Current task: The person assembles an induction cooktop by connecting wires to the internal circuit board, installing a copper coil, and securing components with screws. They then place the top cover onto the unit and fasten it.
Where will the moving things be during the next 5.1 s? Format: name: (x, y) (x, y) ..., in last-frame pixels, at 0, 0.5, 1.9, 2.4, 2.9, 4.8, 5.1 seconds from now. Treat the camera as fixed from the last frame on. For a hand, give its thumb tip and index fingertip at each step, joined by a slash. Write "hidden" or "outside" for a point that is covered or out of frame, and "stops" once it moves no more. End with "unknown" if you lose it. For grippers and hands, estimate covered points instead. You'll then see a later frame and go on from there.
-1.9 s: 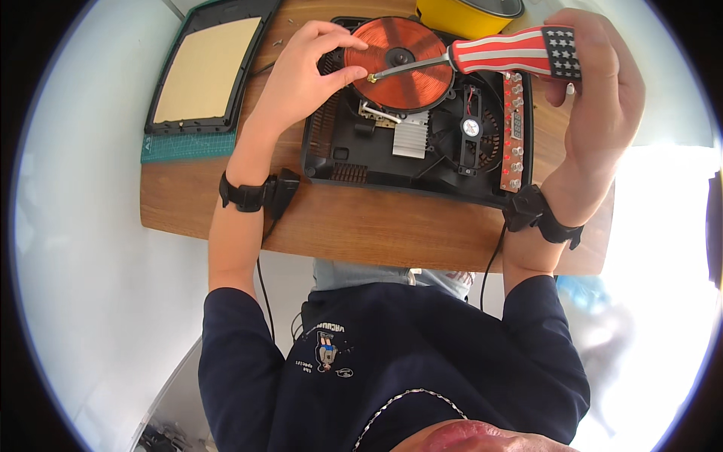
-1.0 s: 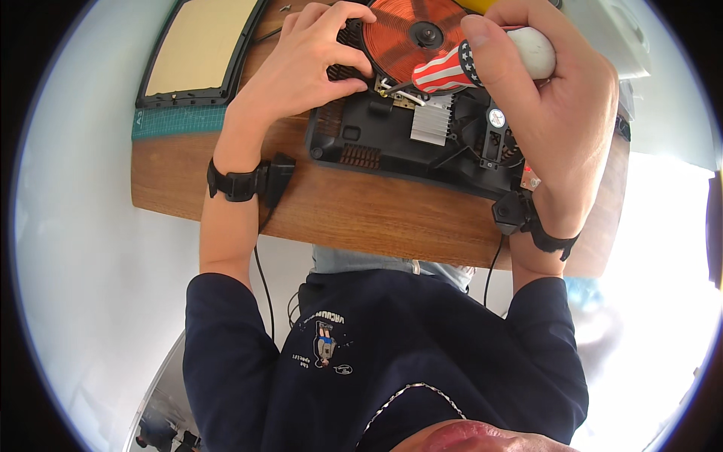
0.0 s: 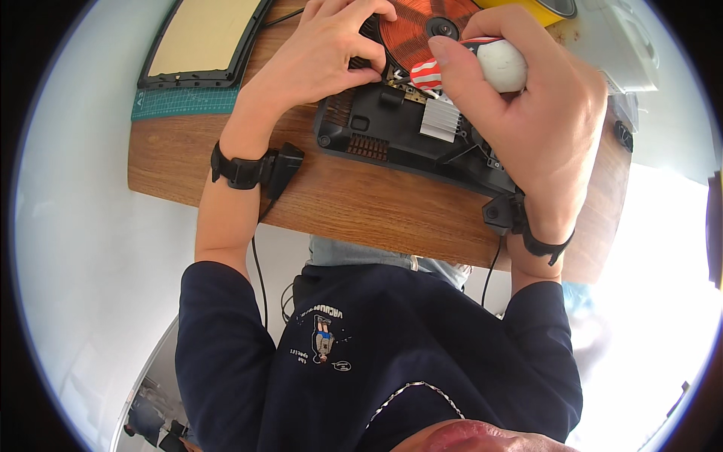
screwdriver with stars-and-stripes handle: (429, 72) (428, 72) (418, 54) (432, 53) (408, 68) (413, 53) (425, 48)
left hand: (377, 75)/(377, 64) (379, 75)/(382, 64) (400, 76)/(405, 48) (368, 72)/(368, 57) (400, 74)/(407, 47) (395, 75)/(401, 60) (389, 73)/(383, 54)
right hand: (438, 40)/(488, 42) (427, 52)/(472, 16) (418, 47)/outside (424, 54)/outside (419, 59)/outside (401, 60)/outside (401, 36)/outside

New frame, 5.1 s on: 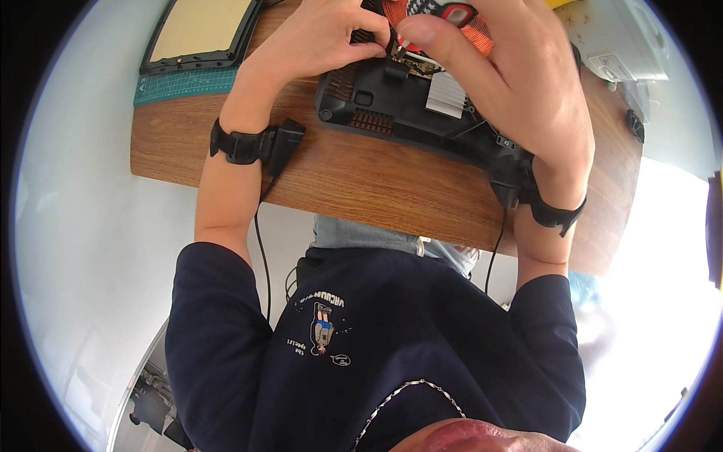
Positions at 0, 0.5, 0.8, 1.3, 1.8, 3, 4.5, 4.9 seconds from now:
screwdriver with stars-and-stripes handle: (425, 11) (420, 14) (412, 18) (409, 34) (411, 35) (691, 129) (647, 86) hidden
left hand: (393, 48)/(388, 29) (397, 52)/(387, 36) (393, 53)/(386, 37) (387, 50)/(388, 38) (397, 48)/(395, 28) outside (600, 9)/(607, 8) (571, 27)/outside
right hand: (400, 1)/outside (434, 31)/outside (405, 20)/outside outside (421, 9)/outside unknown

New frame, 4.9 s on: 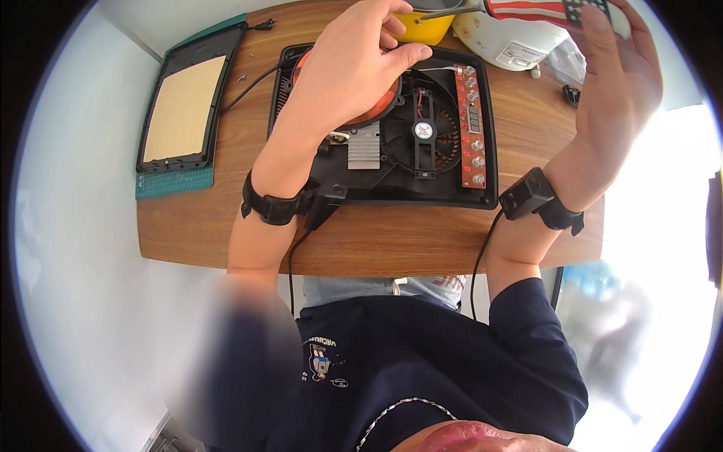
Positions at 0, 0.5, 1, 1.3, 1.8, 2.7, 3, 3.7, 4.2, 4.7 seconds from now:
screwdriver with stars-and-stripes handle: (520, 8) outside outside outside outside outside outside (386, 68) (377, 82) (375, 86)
small brass screw: (419, 20) outside outside outside hidden hidden hidden (301, 144) (303, 149) (305, 151)
left hand: (426, 47)/(407, 14) outside outside outside outside outside (346, 87)/(351, 81) (336, 131)/(330, 122) (341, 130)/(356, 119) (344, 129)/(345, 121)

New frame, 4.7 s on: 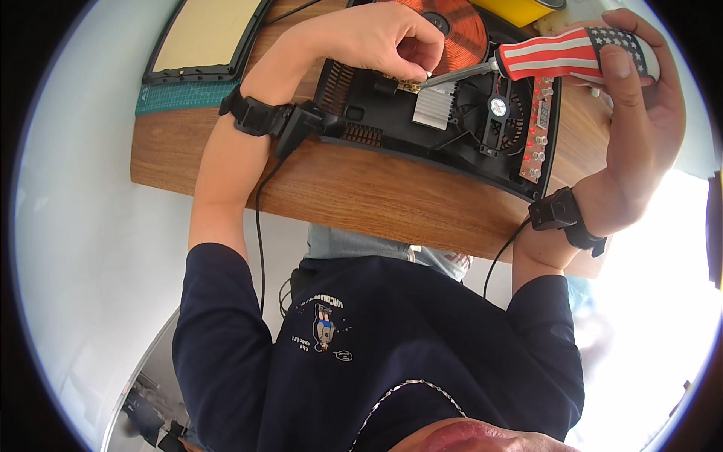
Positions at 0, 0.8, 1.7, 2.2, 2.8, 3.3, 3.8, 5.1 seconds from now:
screwdriver with stars-and-stripes handle: (534, 59) (509, 63) (457, 78) (445, 84) (455, 85) (448, 89) (442, 91) (428, 97)
small brass screw: (416, 88) (418, 95) (399, 99) (392, 95) (395, 93) hidden hidden hidden
right hand: (586, 35)/(607, 14) (525, 17)/(566, 5) (468, 81)/(491, 35) (464, 100)/(475, 59) (475, 102)/(489, 58) (470, 113)/(484, 66) (460, 119)/(476, 70) (448, 130)/(459, 90)

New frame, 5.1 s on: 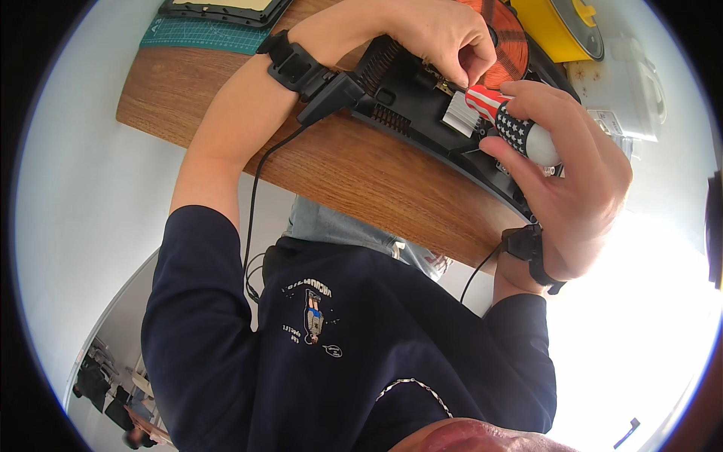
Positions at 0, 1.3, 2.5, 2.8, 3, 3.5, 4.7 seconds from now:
screwdriver with stars-and-stripes handle: (489, 106) (495, 108) (490, 104) (487, 104) (487, 104) (490, 98) (509, 72)
left hand: (462, 85)/(463, 80) (468, 87)/(465, 80) (463, 82)/(463, 79) (461, 86)/(461, 79) (461, 85)/(461, 78) (463, 81)/(467, 77) (447, 82)/(475, 63)
right hand: (495, 142)/(523, 111) (502, 142)/(530, 117) (496, 140)/(522, 110) (493, 142)/(520, 109) (493, 141)/(520, 108) (497, 127)/(520, 91) (500, 69)/(553, 30)

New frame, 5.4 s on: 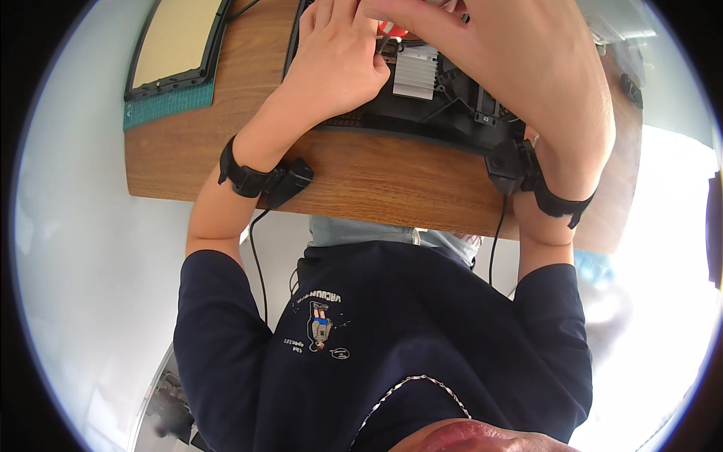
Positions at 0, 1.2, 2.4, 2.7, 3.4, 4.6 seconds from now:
screwdriver with stars-and-stripes handle: (392, 28) (383, 12) (378, 23) (378, 23) (378, 18) hidden
left hand: (376, 45)/outside (402, 54)/(397, 27) (412, 32)/(399, 8) (433, 38)/outside (398, 52)/(394, 15) (403, 52)/(404, 15)

